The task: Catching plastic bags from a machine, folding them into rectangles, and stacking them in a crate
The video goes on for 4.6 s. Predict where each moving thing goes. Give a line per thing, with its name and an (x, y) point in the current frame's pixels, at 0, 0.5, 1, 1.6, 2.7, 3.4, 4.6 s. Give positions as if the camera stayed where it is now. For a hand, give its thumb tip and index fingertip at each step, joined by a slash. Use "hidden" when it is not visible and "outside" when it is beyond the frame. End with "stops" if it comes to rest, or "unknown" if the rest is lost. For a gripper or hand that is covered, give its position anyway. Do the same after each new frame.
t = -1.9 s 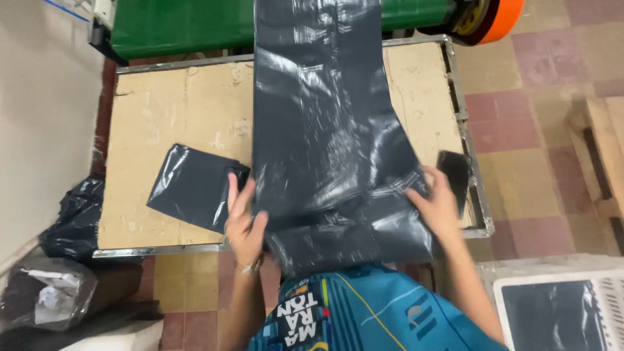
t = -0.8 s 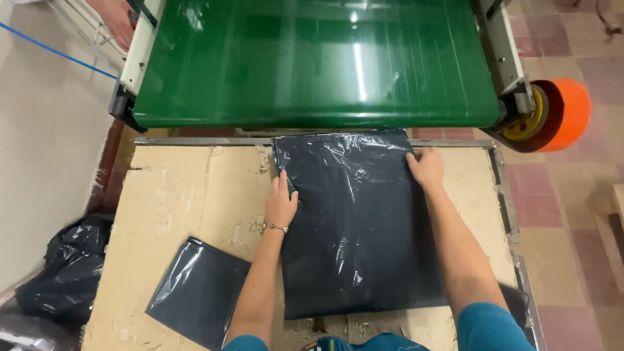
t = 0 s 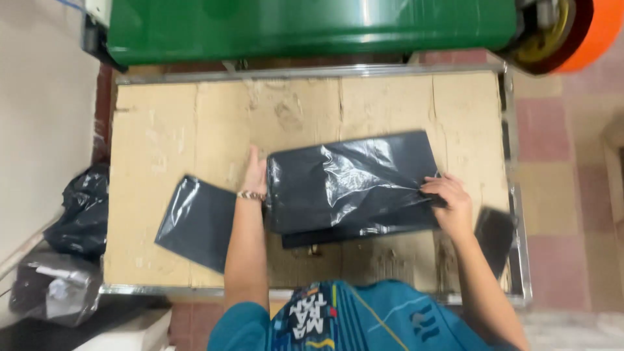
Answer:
black plastic bag bundle: (353, 187) (357, 197) (358, 199) (399, 215) (191, 248) (206, 272) outside
left hand: (253, 146)/(281, 149) (357, 215)/(354, 192) (310, 246)/(307, 244) (354, 191)/(338, 197) (166, 217)/(154, 215) (211, 235)/(211, 218) (462, 345)/(466, 346)
right hand: (428, 194)/(420, 193) (340, 226)/(344, 195) (344, 250)/(341, 222) (422, 243)/(416, 236) (229, 253)/(235, 243) (231, 265)/(252, 222) outside

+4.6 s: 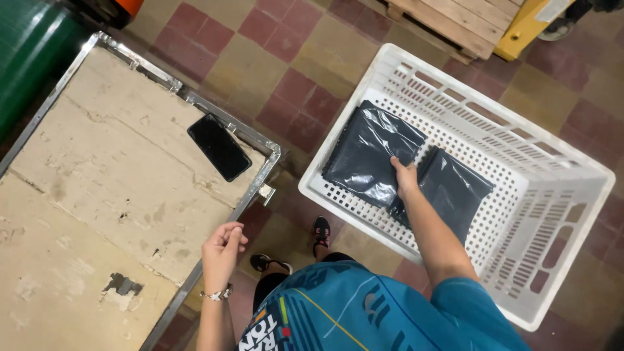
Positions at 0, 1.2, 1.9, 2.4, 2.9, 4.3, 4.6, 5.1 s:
black plastic bag bundle: (373, 154) (357, 167) (357, 167) (357, 167) (357, 167) (357, 167) hidden hidden
smartphone: (219, 147) (205, 143) (198, 153) (207, 153) stops
left hand: (237, 231)/(243, 227) (194, 218)/(174, 195) (204, 192)/(172, 166) outside outside outside/(10, 350) outside (6, 333)/(12, 310)
right hand: (390, 154)/(395, 152) (193, 164)/(203, 124) (197, 150)/(193, 135) (216, 178)/(210, 134) (202, 168)/(205, 134) (79, 256)/(70, 246) outside/(3, 223) outside

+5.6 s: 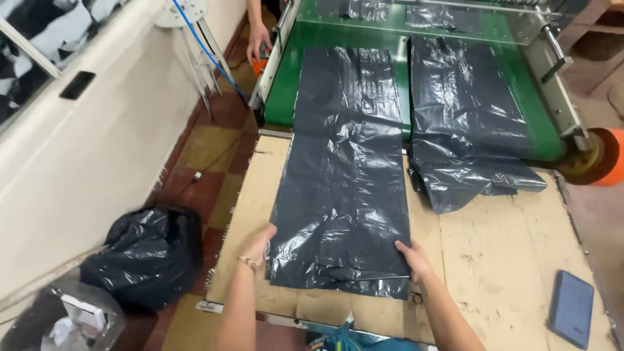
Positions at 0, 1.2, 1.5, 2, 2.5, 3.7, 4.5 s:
black plastic bag bundle: (343, 171) (346, 206) (342, 201) (338, 228) (338, 226) (361, 260) (302, 247)
left hand: (278, 225)/(272, 224) (304, 165)/(296, 146) (355, 186)/(354, 181) (267, 195)/(290, 199) (276, 253)/(281, 240) (335, 250)/(341, 256) (401, 196)/(389, 197)
right hand: (393, 240)/(398, 236) (389, 154)/(402, 147) (383, 149)/(390, 146) (399, 235)/(398, 231) (403, 249)/(394, 236) (359, 307)/(361, 311) (528, 198)/(535, 205)

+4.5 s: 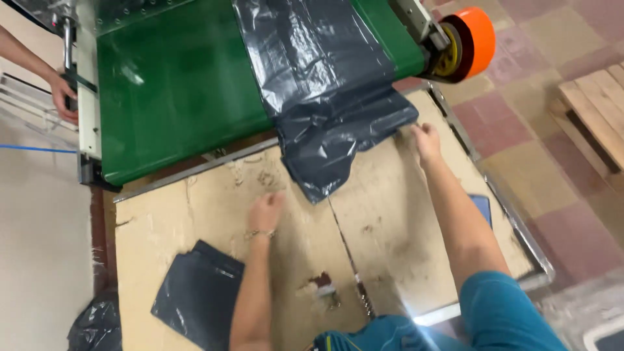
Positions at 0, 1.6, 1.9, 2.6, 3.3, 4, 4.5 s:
black plastic bag bundle: (322, 83) (311, 148) (329, 174) (350, 243) (349, 202) (349, 203) (353, 235)
left hand: (280, 193)/(274, 197) (260, 227)/(281, 214) (233, 246)/(271, 230) (296, 327)/(276, 305) (279, 177)/(273, 177) (298, 181)/(327, 180) (285, 220)/(275, 217)
right hand: (410, 123)/(423, 122) (377, 163)/(362, 171) (423, 215)/(416, 206) (469, 308)/(479, 277) (385, 132)/(389, 137) (370, 140)/(370, 130) (427, 247)/(417, 242)

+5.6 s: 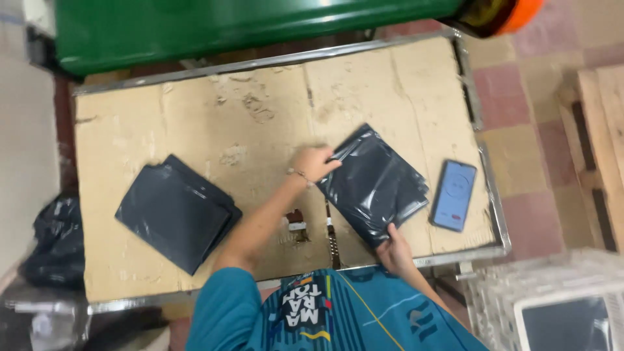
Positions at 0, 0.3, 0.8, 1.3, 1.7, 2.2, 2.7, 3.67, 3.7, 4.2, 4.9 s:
black plastic bag bundle: (373, 183) (381, 197) (253, 203) (177, 221) (185, 209) (180, 223) (460, 289) hidden hidden hidden hidden
black plastic bag bundle: hidden hidden hidden hidden hidden hidden hidden outside outside (126, 35) outside
black plastic bag bundle: hidden hidden hidden hidden hidden hidden hidden outside outside (318, 8) (343, 108)
left hand: (342, 165)/(329, 159) (350, 169)/(352, 166) (128, 217)/(124, 206) (139, 190)/(135, 184) (141, 191)/(135, 188) (166, 192)/(161, 175) (244, 213)/(235, 195) (185, 108)/(205, 110) (180, 105)/(204, 105) (165, 135)/(172, 132) outside
right hand: (389, 218)/(381, 218) (395, 232)/(398, 239) (285, 228)/(294, 215) (182, 232)/(186, 215) (202, 223)/(211, 214) (205, 224)/(228, 196) (478, 328)/(476, 343) (383, 100)/(358, 100) (380, 92)/(355, 93) (354, 87)/(348, 92) (229, 333)/(226, 308)

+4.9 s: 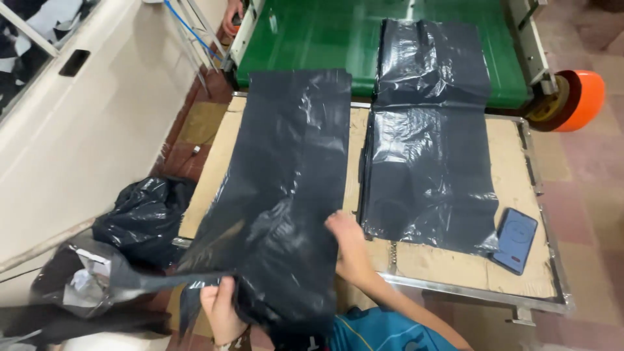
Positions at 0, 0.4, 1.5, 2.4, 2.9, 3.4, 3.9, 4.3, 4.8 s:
black plastic bag bundle: (288, 200) (273, 160) (278, 152) (292, 158) (277, 178) (273, 180) (273, 180) (285, 200) (280, 200)
left hand: (227, 276)/(227, 288) (257, 128)/(254, 114) (230, 203)/(227, 207) (292, 157)/(291, 156) (220, 150)/(240, 162) (230, 205)/(233, 195) (235, 219)/(234, 219) (269, 219)/(271, 220) (255, 182)/(252, 175)
right hand: (326, 252)/(333, 228) (332, 190)/(334, 187) (346, 207)/(352, 212) (334, 114)/(343, 111) (346, 202)/(338, 188) (341, 206)/(333, 192) (316, 223)/(311, 211) (285, 248)/(284, 246) (377, 211)/(375, 215)

